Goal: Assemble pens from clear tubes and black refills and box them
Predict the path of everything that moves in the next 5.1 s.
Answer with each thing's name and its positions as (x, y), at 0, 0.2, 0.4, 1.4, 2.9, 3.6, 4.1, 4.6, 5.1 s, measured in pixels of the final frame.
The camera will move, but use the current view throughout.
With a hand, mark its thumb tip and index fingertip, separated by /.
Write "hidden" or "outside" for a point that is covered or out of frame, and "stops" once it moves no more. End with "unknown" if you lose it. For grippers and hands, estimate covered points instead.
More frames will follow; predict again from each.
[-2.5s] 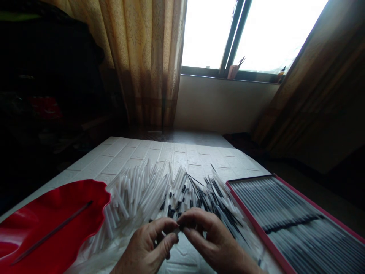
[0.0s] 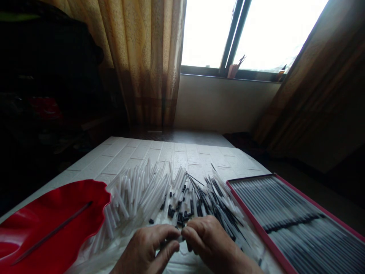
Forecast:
clear pen with black refill: (170, 241) (169, 239) (169, 239) (169, 239) (159, 212) (158, 212) (158, 211) (159, 212) (157, 208)
left hand: (177, 244)/(183, 245) (176, 241)/(181, 240) (176, 240)/(180, 239) (177, 240)/(181, 241) (154, 199)/(155, 199) (156, 202)/(158, 204) (154, 201)/(157, 204) (156, 201)/(159, 204) (147, 201)/(152, 197)
right hand: (182, 227)/(193, 253) (186, 237)/(181, 231) (186, 236)/(182, 239) (185, 234)/(186, 238) (181, 231)/(183, 241) (183, 231)/(181, 237) (182, 226)/(181, 236) (179, 219)/(183, 245) (189, 217)/(193, 230)

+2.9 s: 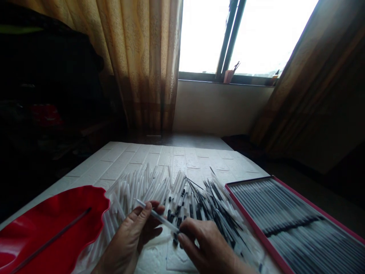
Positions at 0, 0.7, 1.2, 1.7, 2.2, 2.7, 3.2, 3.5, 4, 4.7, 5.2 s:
left hand: (153, 203)/(154, 204) (155, 207)/(157, 209) (153, 206)/(156, 209) (155, 206)/(158, 208) (146, 206)/(151, 202) (145, 207)/(152, 205) (148, 208)/(153, 205) (145, 208)/(151, 205) (145, 206)/(150, 205) (150, 206)/(155, 206) (155, 206)/(155, 207)
right hand: (180, 236)/(183, 246) (182, 236)/(181, 242) (181, 231)/(181, 242) (178, 223)/(182, 251) (188, 221)/(192, 235) (192, 231)/(186, 235) (189, 229)/(187, 230) (189, 228)/(184, 230) (176, 231)/(181, 233) (180, 231)/(179, 233) (183, 226)/(184, 245)

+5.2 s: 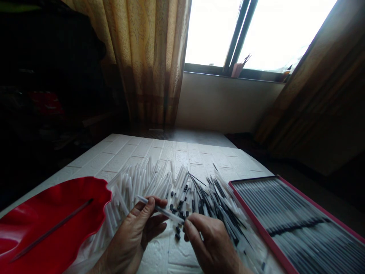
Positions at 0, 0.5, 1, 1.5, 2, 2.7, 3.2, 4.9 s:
right hand: (186, 222)/(187, 240) (186, 226)/(184, 223) (183, 227)/(182, 226) (186, 223)/(187, 239) (185, 226)/(185, 229) (185, 227)/(185, 234) (184, 227)/(185, 235) (196, 193)/(190, 189)

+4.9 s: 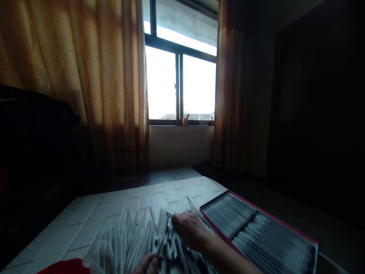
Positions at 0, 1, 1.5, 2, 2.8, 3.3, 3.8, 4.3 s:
clear pen with black refill: hidden hidden hidden (155, 264) (158, 263) (161, 272) stops
clear pen cap: hidden (176, 241) (177, 231) (171, 247) (171, 249) (172, 265) stops
right hand: (176, 229)/(172, 228) (174, 235)/(172, 243) (175, 231)/(174, 233) (171, 252)/(171, 252) (174, 249)/(168, 251) (173, 264)/outside (174, 266)/outside (175, 264)/outside

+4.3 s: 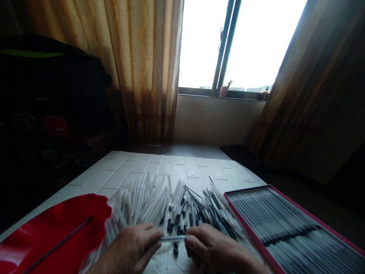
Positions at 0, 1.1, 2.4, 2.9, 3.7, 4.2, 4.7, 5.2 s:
clear pen with black refill: (168, 239) (167, 246) (180, 222) (199, 206) (333, 268) hidden hidden hidden
clear pen cap: (182, 238) (179, 245) (193, 208) (219, 188) hidden hidden hidden hidden
left hand: (160, 240)/(162, 249) (159, 248)/(154, 261) (168, 240)/(164, 255) (171, 249)/(168, 261) (173, 250)/(169, 263) (170, 246)/(167, 257) (158, 221)/(159, 222) (152, 213)/(154, 210)
right hand: (184, 239)/(193, 260) (181, 246)/(195, 260) (188, 214)/(184, 213) (211, 191)/(206, 190) (312, 254)/(289, 231) (310, 254)/(291, 241) (252, 223)/(242, 218) (192, 206)/(198, 210)

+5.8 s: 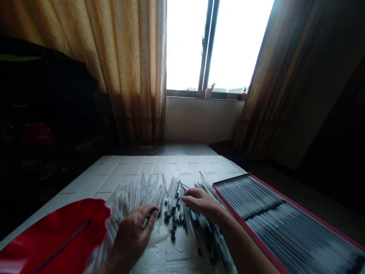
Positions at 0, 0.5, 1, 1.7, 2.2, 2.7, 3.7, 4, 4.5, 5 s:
clear pen tube: (176, 201) (167, 210) (157, 213) (160, 217) (163, 216) (165, 214) (162, 215) (162, 216) (165, 217) (165, 219)
black pen refill: hidden hidden hidden hidden (181, 201) (177, 201) (165, 214) (165, 214) (166, 216) (166, 218)
left hand: (156, 211)/(158, 211) (163, 220)/(165, 213) (156, 215)/(160, 211) (162, 220)/(163, 215) (163, 222)/(164, 216) (163, 221)/(165, 216) (159, 219)/(163, 215) (159, 220)/(163, 219) (161, 223)/(165, 222) (161, 223)/(166, 224)
right hand: (182, 197)/(183, 204) (169, 203)/(169, 209) (196, 219)/(194, 220) (192, 219)/(191, 217) (185, 189)/(185, 196) (184, 189)/(185, 195) (185, 225)/(181, 225) (181, 221)/(182, 223) (178, 211)/(177, 209) (178, 215)/(174, 211)

